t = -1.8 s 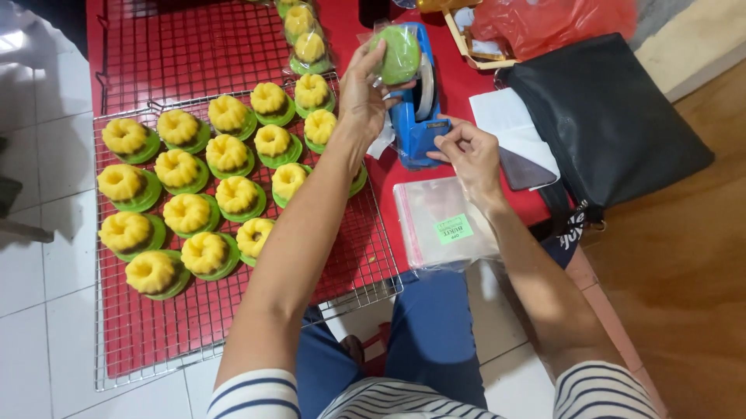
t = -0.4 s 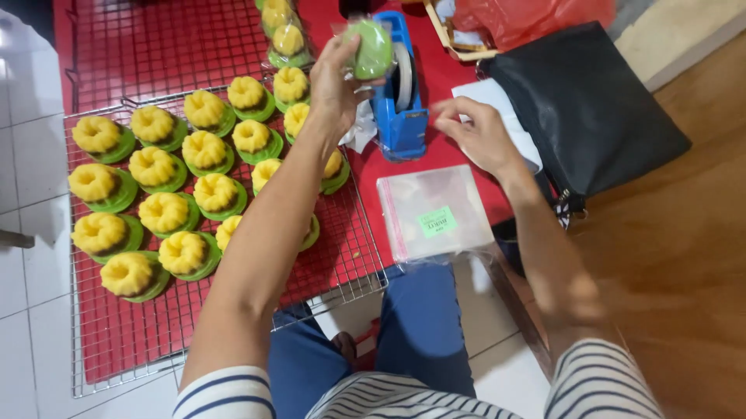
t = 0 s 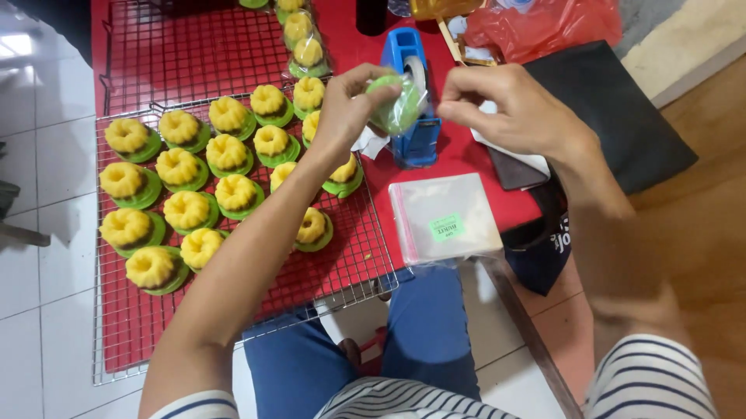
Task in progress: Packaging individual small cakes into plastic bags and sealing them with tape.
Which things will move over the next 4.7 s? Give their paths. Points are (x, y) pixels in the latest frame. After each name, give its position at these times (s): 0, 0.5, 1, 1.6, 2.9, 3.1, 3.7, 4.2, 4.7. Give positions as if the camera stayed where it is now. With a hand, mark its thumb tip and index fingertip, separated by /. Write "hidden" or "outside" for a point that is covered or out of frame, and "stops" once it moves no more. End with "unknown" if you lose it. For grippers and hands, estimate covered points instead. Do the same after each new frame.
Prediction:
plastic-wrapped yellow and green cake: (394, 102) (402, 139) (407, 160) (414, 173) (394, 77) (405, 90) (402, 98) (402, 95) (408, 98)
left hand: (396, 88)/(401, 81) (411, 126)/(415, 121) (416, 166)/(425, 144) (411, 179)/(423, 145) (384, 71)/(386, 54) (394, 83)/(394, 73) (393, 89)/(395, 79) (394, 86)/(394, 78) (399, 85)/(399, 79)
right hand: (440, 110)/(454, 117) (422, 129)/(450, 125) (444, 158)/(452, 158) (429, 155)/(437, 148) (426, 109)/(420, 115) (433, 109)/(433, 114) (442, 134)/(442, 150) (437, 142)/(436, 151) (442, 143)/(442, 153)

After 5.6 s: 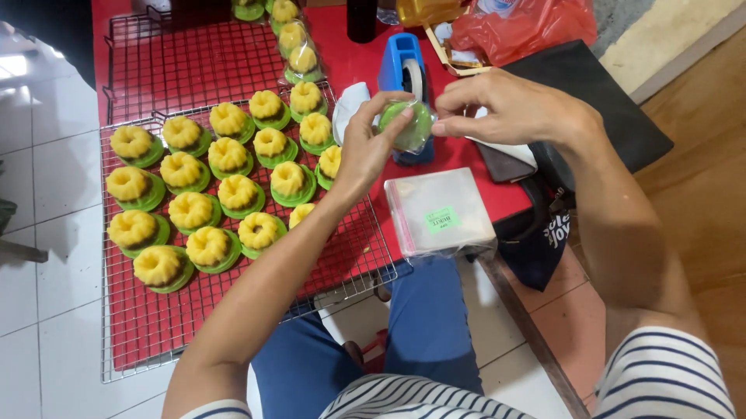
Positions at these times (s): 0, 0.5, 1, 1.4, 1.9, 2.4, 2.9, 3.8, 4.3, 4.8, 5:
plastic-wrapped yellow and green cake: (406, 125) (403, 133) (400, 143) (402, 153) (401, 180) (345, 166) (236, 42) (248, 22) hidden hidden hidden
left hand: (410, 109)/(414, 100) (407, 122)/(415, 110) (408, 153)/(411, 126) (413, 177)/(417, 147) (397, 207)/(388, 142) (358, 201)/(341, 122) (252, 60)/(231, 28) (251, 40)/(226, 11) unknown
right hand: (434, 131)/(464, 132) (428, 130)/(463, 126) (438, 150)/(449, 156) (437, 178)/(460, 135) (432, 206)/(383, 146) (368, 192)/(349, 124) (453, 139)/(454, 110) (480, 159)/(477, 152) (498, 138)/(494, 131) (459, 151)/(468, 169) (458, 162)/(459, 166)

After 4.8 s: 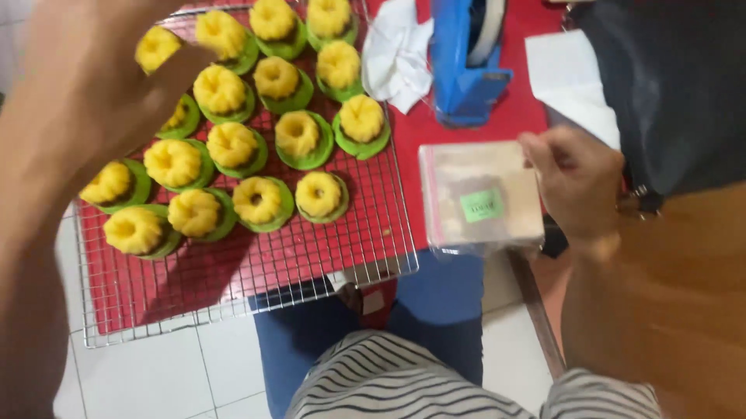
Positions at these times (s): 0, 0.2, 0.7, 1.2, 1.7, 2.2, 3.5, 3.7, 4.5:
clear plastic bag: hidden hidden hidden hidden hidden (511, 267) (437, 326) (433, 337) (413, 349)
left hand: (203, 68)/(204, 19) (153, 185)/(150, 136) (310, 297)/(326, 279) (476, 242)/(472, 239) (484, 247)/(488, 245) (490, 277)/(479, 228) (449, 279)/(446, 277) (445, 306)/(442, 299) (412, 302)/(405, 299)
right hand: (528, 134)/(534, 161) (523, 148)/(522, 154) (518, 190)/(521, 201) (493, 275)/(490, 265) (489, 251)/(485, 243) (539, 252)/(533, 253) (462, 277)/(471, 237) (462, 300)/(470, 299) (427, 308)/(427, 287)

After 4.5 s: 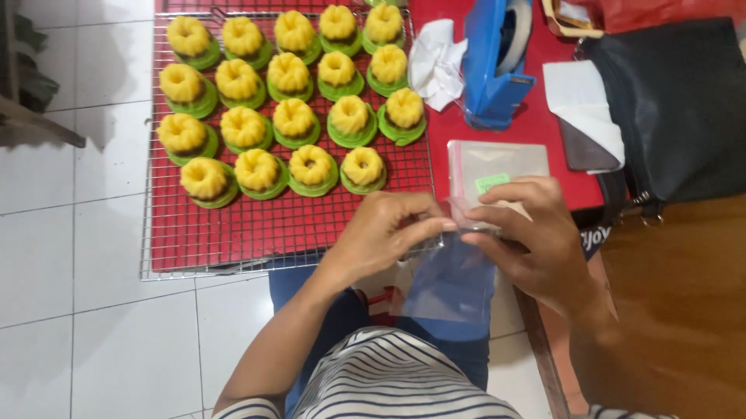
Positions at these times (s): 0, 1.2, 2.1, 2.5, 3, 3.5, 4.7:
clear plastic bag: (452, 270) (427, 212) (420, 231) (426, 229) (411, 226) (398, 225) (269, 199)
left hand: (454, 229)/(447, 230) (417, 203)/(411, 210) (366, 181)/(393, 200) (358, 179)/(399, 173) (359, 180)/(382, 168) (326, 174)/(362, 179) (192, 179)/(207, 165)
right hand: (467, 235)/(469, 214) (465, 244)/(441, 209) (413, 295)/(389, 245) (404, 272)/(382, 241) (375, 266)/(357, 232) (349, 299)/(334, 230) (369, 198)/(376, 148)

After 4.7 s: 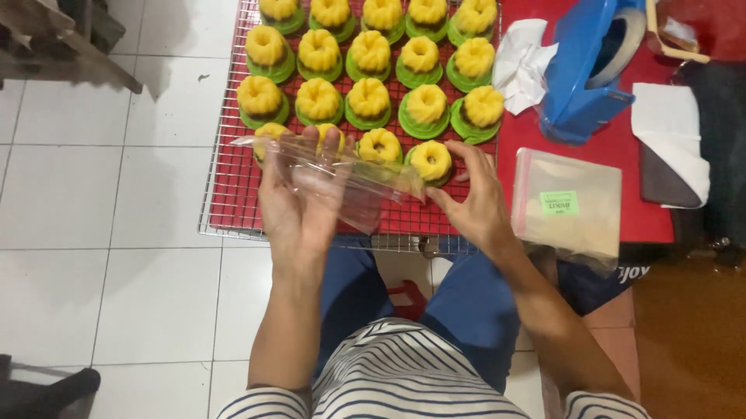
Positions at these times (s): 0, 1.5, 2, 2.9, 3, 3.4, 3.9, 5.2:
small yellow and green bundt cake: (430, 163) (452, 202) (456, 191) (456, 188) (453, 189) (457, 187) (446, 184) (435, 192)
clear plastic bag: (338, 177) (383, 173) (392, 165) (405, 158) (409, 149) (431, 160) (434, 171) (445, 194)
left hand: (269, 143)/(287, 132) (303, 133)/(345, 127) (305, 129)/(356, 127) (332, 130)/(371, 134) (331, 131)/(367, 133) (348, 135)/(382, 137) (371, 136)/(390, 134) (373, 130)/(419, 135)
right hand: (429, 192)/(449, 143) (433, 230)/(482, 189) (440, 215)/(484, 181) (441, 212)/(483, 180) (438, 214)/(480, 181) (443, 213)/(482, 174) (449, 218)/(477, 168) (459, 213)/(456, 169)

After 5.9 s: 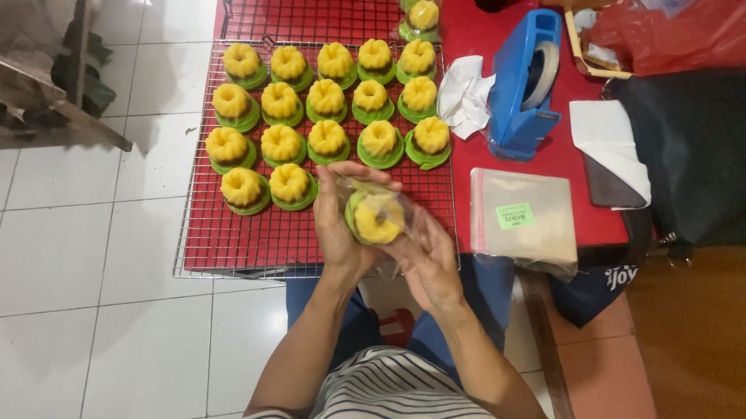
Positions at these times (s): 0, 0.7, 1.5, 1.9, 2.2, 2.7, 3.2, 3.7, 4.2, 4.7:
small yellow and green bundt cake: (375, 216) (381, 206) (378, 211) (410, 215) (396, 249) (392, 290) (373, 274) (365, 269) (369, 265) (379, 240)
clear plastic bag: (388, 219) (391, 209) (389, 212) (413, 216) (402, 246) (405, 274) (384, 253) (378, 249) (381, 241) (388, 216)
left hand: (314, 170)/(360, 169) (312, 181)/(377, 166) (307, 184)/(383, 165) (325, 186)/(394, 167) (382, 208)/(402, 236) (403, 257)/(420, 269) (370, 239)/(385, 239) (358, 234)/(378, 229) (359, 232)/(379, 225) (364, 210)/(382, 207)
right hand: (392, 233)/(397, 197) (385, 233)/(402, 192) (381, 241)/(402, 206) (414, 237)/(428, 199) (418, 264)/(417, 215) (419, 287)/(400, 256) (458, 185)/(455, 160) (459, 132)/(453, 125) (460, 135)/(466, 134) (474, 126)/(483, 144)

